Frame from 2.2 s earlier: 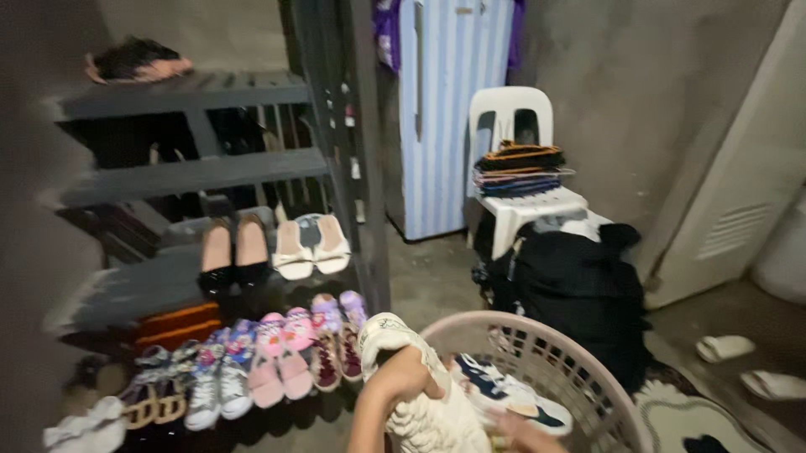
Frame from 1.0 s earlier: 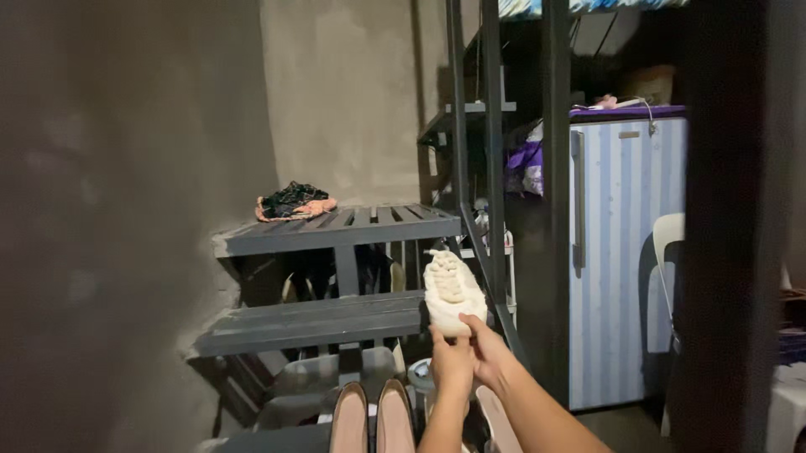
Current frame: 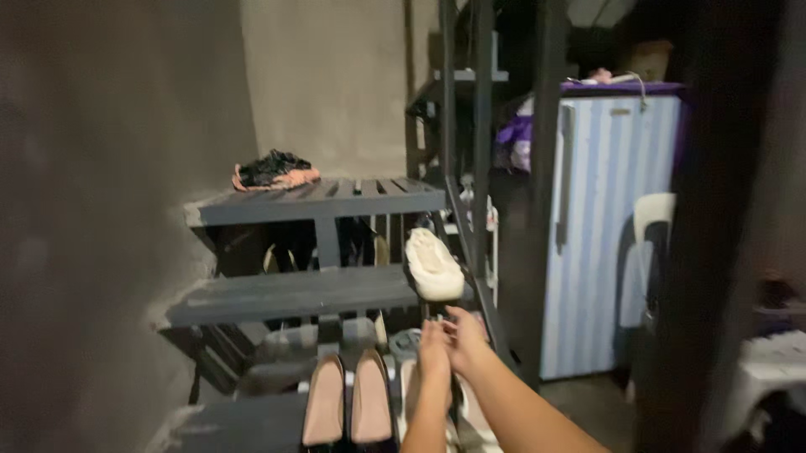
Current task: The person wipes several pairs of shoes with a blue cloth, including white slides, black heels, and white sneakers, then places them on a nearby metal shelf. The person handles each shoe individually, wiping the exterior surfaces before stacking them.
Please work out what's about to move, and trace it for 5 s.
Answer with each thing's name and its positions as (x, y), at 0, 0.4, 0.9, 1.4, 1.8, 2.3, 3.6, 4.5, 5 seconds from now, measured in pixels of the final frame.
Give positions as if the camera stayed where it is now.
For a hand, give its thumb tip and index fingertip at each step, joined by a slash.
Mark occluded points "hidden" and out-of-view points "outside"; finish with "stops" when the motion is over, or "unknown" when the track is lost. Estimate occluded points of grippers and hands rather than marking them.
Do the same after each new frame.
left hand: (432, 322)/(435, 319) (458, 385)/(481, 391) outside outside outside outside outside outside outside
right hand: (447, 305)/(442, 312) (537, 412)/(481, 429) outside outside outside outside unknown

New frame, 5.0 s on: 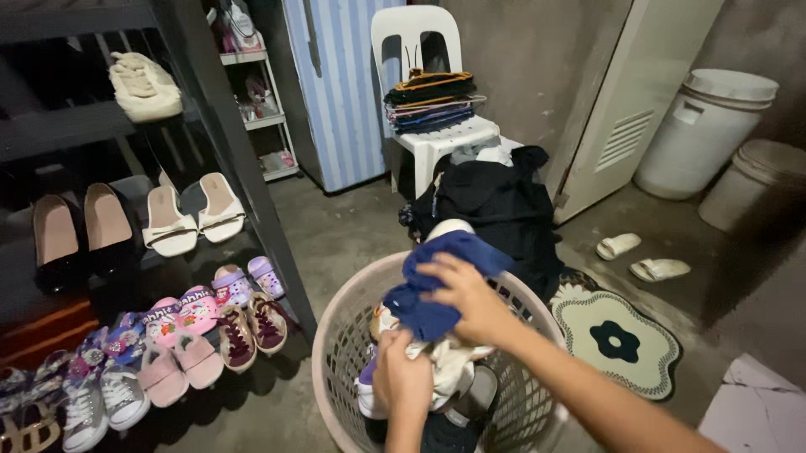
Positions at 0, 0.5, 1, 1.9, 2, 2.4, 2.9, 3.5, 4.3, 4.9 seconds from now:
cream lace-up sneaker: (447, 342) (460, 325) (423, 316) (432, 321) (450, 322) (444, 319) (473, 336) (465, 358) (471, 337) (410, 331)
blue cloth: (441, 282) (482, 250) (472, 260) (469, 343) (493, 326) (514, 355) (457, 274) (452, 283) (465, 244) (493, 361)
left hand: (419, 351)/(412, 320) (437, 364)/(431, 325) (420, 343)/(433, 328) (412, 329)/(402, 322) (424, 328)/(440, 332) (442, 325)/(434, 318) (462, 339)/(443, 331) (452, 354)/(457, 340) (439, 359)/(462, 344) (396, 337)/(409, 336)
right hand: (448, 315)/(432, 290) (493, 262)/(486, 235) (477, 246)/(475, 231) (442, 363)/(448, 328) (461, 341)/(466, 317) (527, 306)/(524, 303) (470, 290)/(468, 252) (460, 314)/(445, 294) (473, 234)/(459, 242) (523, 328)/(505, 328)

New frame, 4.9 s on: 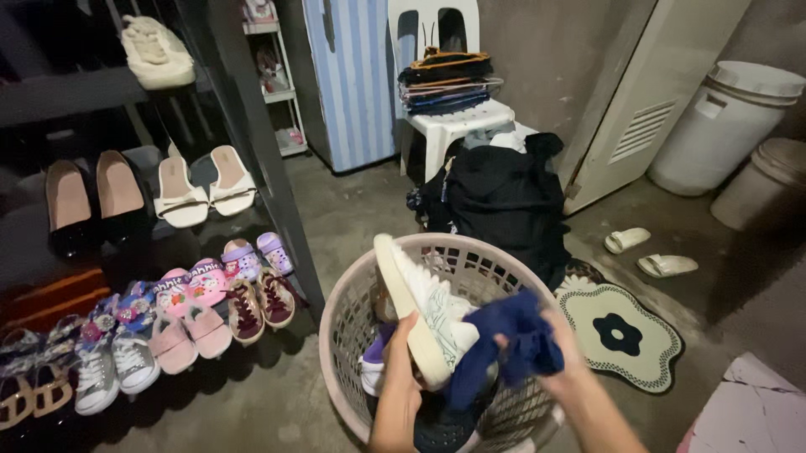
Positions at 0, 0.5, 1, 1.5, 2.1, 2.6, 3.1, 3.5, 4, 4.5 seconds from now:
cream lace-up sneaker: (423, 310) (391, 303) (428, 300) (434, 291) (439, 312) (443, 318) (474, 313) (489, 339) (505, 363) (508, 354)
blue cloth: (506, 342) (420, 359) (447, 333) (459, 319) (531, 285) (496, 274) (535, 287) (521, 244) (523, 265) (528, 266)
left hand: (410, 314)/(422, 315) (382, 305)/(410, 290) (407, 317)/(435, 308) (416, 313)/(450, 304) (400, 325)/(444, 311) (416, 322)/(459, 310) (421, 323)/(480, 315) (460, 350)/(487, 352) (484, 377)/(498, 360) (489, 382)/(500, 346)
right hand: (538, 312)/(519, 311) (488, 369)/(468, 338) (452, 341)/(455, 306) (468, 314)/(474, 282) (543, 274)/(532, 259) (512, 300)/(508, 252) (560, 279)/(545, 267) (537, 254)/(520, 238) (523, 272)/(516, 250) (525, 240)/(516, 239)

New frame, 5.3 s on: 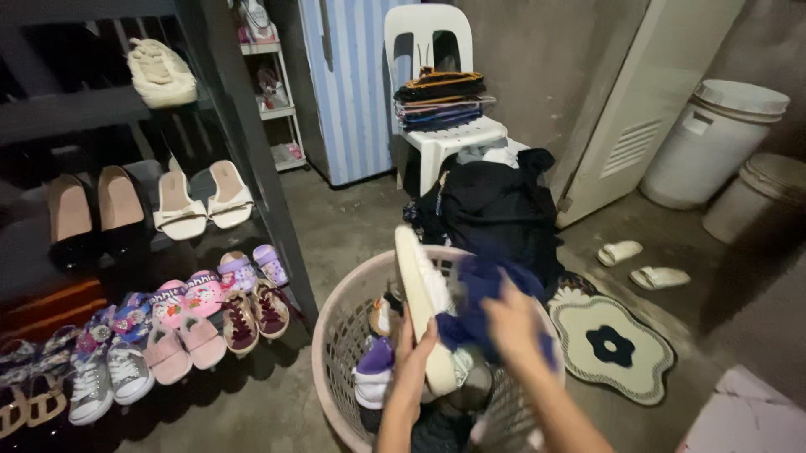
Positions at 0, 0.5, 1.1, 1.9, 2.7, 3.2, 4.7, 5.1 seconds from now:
cream lace-up sneaker: (428, 308) (397, 312) (407, 315) (458, 344) (453, 324) (455, 320) (406, 305) (396, 305)
blue cloth: (494, 306) (457, 357) (488, 342) (481, 278) (433, 433) (433, 433) (433, 433) (435, 426)
left hand: (433, 321)/(408, 299) (381, 314)/(382, 309) (387, 320)/(415, 310) (425, 335)/(463, 334) (379, 327)/(404, 330) (418, 318)/(416, 327) (366, 306)/(394, 292) (366, 309)/(386, 295)
right hand: (493, 298)/(490, 272) (471, 360)/(440, 336) (526, 309)/(504, 301) (468, 300)/(466, 261) (499, 265)/(492, 261) (491, 296)/(500, 288) (459, 325)/(464, 311) outside

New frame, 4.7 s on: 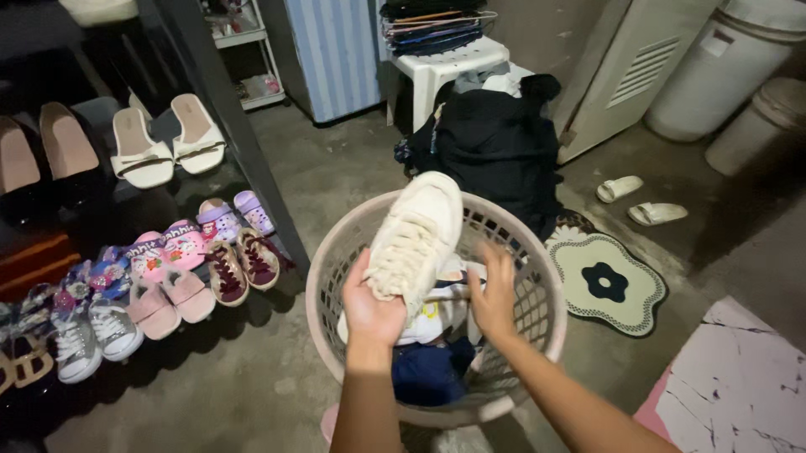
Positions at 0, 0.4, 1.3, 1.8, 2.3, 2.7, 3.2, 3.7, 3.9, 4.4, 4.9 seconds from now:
cream lace-up sneaker: (413, 249) (394, 244) (392, 262) (458, 247) (449, 261) (435, 263) (412, 235) (352, 299) (226, 283) outside (39, 17)
blue cloth: (431, 371) (436, 361) (466, 272) (462, 252) (470, 249) (515, 289) (480, 345) hidden hidden hidden hidden
left hand: (368, 250)/(399, 235) (369, 252)/(389, 237) (365, 259)/(392, 240) (409, 265)/(437, 253) (412, 266)/(432, 243) (395, 272)/(408, 243) (369, 254)/(393, 230) (327, 233)/(347, 255) (196, 193)/(184, 226) (77, 110)/outside (71, 49)/(45, 48)
right hand: (467, 269)/(473, 254) (453, 397)/(441, 385) (490, 269)/(472, 261) (454, 263)/(473, 249) (467, 281)/(474, 258) (512, 319)/(501, 299) (487, 340)/(477, 324) (445, 291)/(438, 287) (343, 266)/(331, 260) (87, 92)/(81, 112) (75, 42)/(66, 43)

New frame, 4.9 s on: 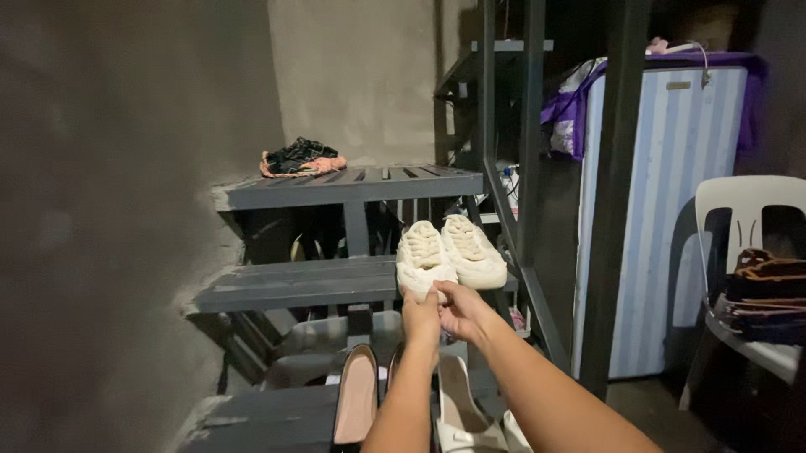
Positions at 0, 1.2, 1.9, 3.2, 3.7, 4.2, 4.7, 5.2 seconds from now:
cream lace-up sneaker: (424, 260) (528, 264) (528, 264) (528, 264) (528, 264) (528, 264) hidden hidden
left hand: (435, 288)/(408, 281) outside outside outside unknown
right hand: (436, 280)/(425, 278) outside outside unknown

